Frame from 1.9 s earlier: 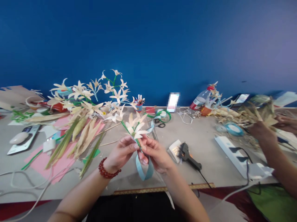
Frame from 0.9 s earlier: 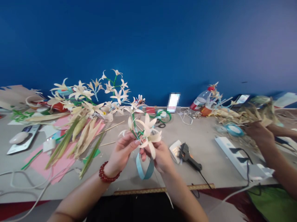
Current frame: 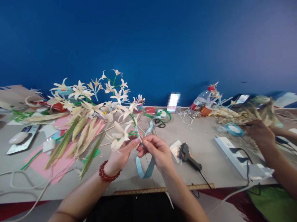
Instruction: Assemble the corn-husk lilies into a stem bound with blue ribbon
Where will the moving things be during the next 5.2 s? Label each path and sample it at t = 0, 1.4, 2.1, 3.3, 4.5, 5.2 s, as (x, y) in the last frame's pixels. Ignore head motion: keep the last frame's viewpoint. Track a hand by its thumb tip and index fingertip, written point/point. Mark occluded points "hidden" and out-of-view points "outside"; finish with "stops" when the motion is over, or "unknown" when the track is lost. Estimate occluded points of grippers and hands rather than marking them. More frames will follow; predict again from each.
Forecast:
corn-husk lily sprig with green stem: (134, 128) (137, 127) (138, 127) (137, 127) (138, 129) (140, 128)
left hand: (139, 138)/(140, 138) (139, 140)/(140, 140) (137, 140)/(140, 139) (135, 136)/(133, 135) (137, 137)/(135, 138) (138, 139)/(138, 134)

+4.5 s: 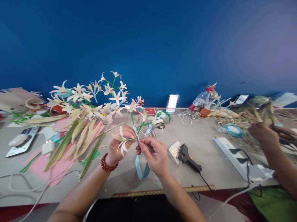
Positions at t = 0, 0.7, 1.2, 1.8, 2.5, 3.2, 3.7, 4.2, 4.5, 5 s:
light blue ribbon: (141, 170) (141, 170) (140, 171) (140, 171) (136, 169) (132, 171) stops
left hand: (135, 139)/(133, 140) (137, 140)/(137, 136) (138, 144)/(138, 142) (137, 141)/(135, 141) (136, 141)/(137, 142) (140, 143)/(140, 143) (140, 143)/(139, 145) (141, 144)/(142, 144) (142, 145)/(143, 148) (141, 144)/(141, 146)
right hand: (141, 144)/(140, 147) (142, 143)/(141, 144) (141, 145)/(140, 146) (139, 143)/(138, 146) (147, 137)/(147, 132) (140, 136)/(143, 131) (141, 136)/(142, 132) (144, 137)/(141, 132) (143, 136)/(140, 134) (143, 136)/(145, 134)

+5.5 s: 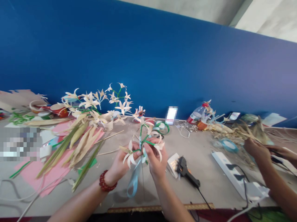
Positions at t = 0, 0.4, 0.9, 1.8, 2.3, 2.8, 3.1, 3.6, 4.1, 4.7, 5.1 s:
corn-husk lily sprig with green stem: (141, 141) (141, 141) (142, 140) (142, 140) (142, 140) (138, 137) (138, 137) (126, 130) (132, 135) (137, 138) (136, 139)
light blue ribbon: (134, 181) (134, 181) (134, 180) (133, 180) (133, 180) (134, 177) (133, 180) (142, 166) (149, 167) (142, 157) (145, 159)
left hand: (143, 152)/(144, 153) (143, 151)/(143, 152) (142, 152)/(142, 151) (142, 151)/(142, 151) (142, 152)/(142, 150) (139, 148)/(140, 149) (138, 147)/(138, 148) (127, 138)/(127, 138) (131, 146)/(132, 144) (136, 150)/(137, 149) (136, 151)/(138, 152)
right hand: (147, 145)/(150, 144) (145, 145)/(148, 142) (145, 148)/(149, 144) (145, 145)/(149, 145) (145, 145)/(148, 143) (147, 150)/(145, 148) (136, 161)/(141, 151) (149, 168)/(145, 168) (162, 158)/(158, 152) (138, 155)/(139, 156) (139, 155)/(139, 158)

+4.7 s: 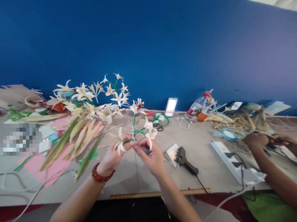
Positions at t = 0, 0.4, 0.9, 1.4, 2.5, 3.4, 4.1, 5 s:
corn-husk lily sprig with green stem: (134, 130) (134, 131) (135, 131) (136, 132) (139, 138) (138, 136) (135, 132) hidden
light blue ribbon: (140, 149) (143, 150) (144, 150) (144, 151) (143, 155) (140, 154) (142, 150) hidden
left hand: (134, 142)/(134, 141) (134, 143)/(135, 143) (135, 143)/(137, 143) (136, 143)/(139, 144) (137, 149)/(140, 149) (136, 147)/(138, 144) (135, 144)/(137, 143) unknown
right hand: (136, 147)/(137, 148) (137, 147)/(137, 149) (137, 147)/(137, 151) (138, 148)/(137, 150) (141, 151)/(140, 148) (139, 150)/(136, 146) (138, 149)/(139, 146) (134, 128)/(133, 127)

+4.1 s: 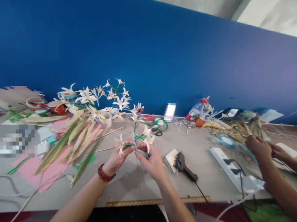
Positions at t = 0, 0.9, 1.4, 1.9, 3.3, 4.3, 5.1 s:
corn-husk lily sprig with green stem: (135, 136) hidden hidden (115, 148) (134, 137) stops
light blue ribbon: (142, 154) hidden hidden (135, 171) (144, 166) (144, 166) (139, 159)
single corn-husk lily: hidden (142, 149) (142, 149) (143, 139) (144, 140) (146, 142) (147, 154)
right hand: (137, 153)/(139, 149) (133, 132)/(133, 130) (142, 146)/(144, 147) (142, 142)/(146, 146) (142, 144)/(143, 143) (145, 148)/(146, 147) (136, 160)/(137, 154)

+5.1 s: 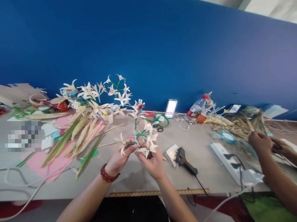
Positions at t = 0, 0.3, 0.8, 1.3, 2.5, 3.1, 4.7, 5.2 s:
corn-husk lily sprig with green stem: (136, 132) (137, 133) (137, 133) (137, 134) (137, 133) (131, 134) (118, 145) (119, 145)
light blue ribbon: (141, 153) hidden hidden hidden (148, 141) (140, 155) (143, 160) (139, 153)
single corn-husk lily: (148, 148) (147, 151) (142, 146) (147, 147) (136, 148) hidden hidden hidden
left hand: (137, 145)/(138, 144) (137, 146)/(138, 143) (136, 145)/(137, 144) (136, 148)/(136, 143) (139, 145)/(137, 143) (136, 144)/(134, 147) (134, 148)/(132, 150) unknown
right hand: (138, 154)/(139, 148) (141, 153)/(140, 152) (141, 150)/(140, 148) (141, 151)/(139, 149) (142, 149)/(142, 150) (145, 156)/(142, 156) (138, 157)/(138, 154) (140, 153)/(139, 154)

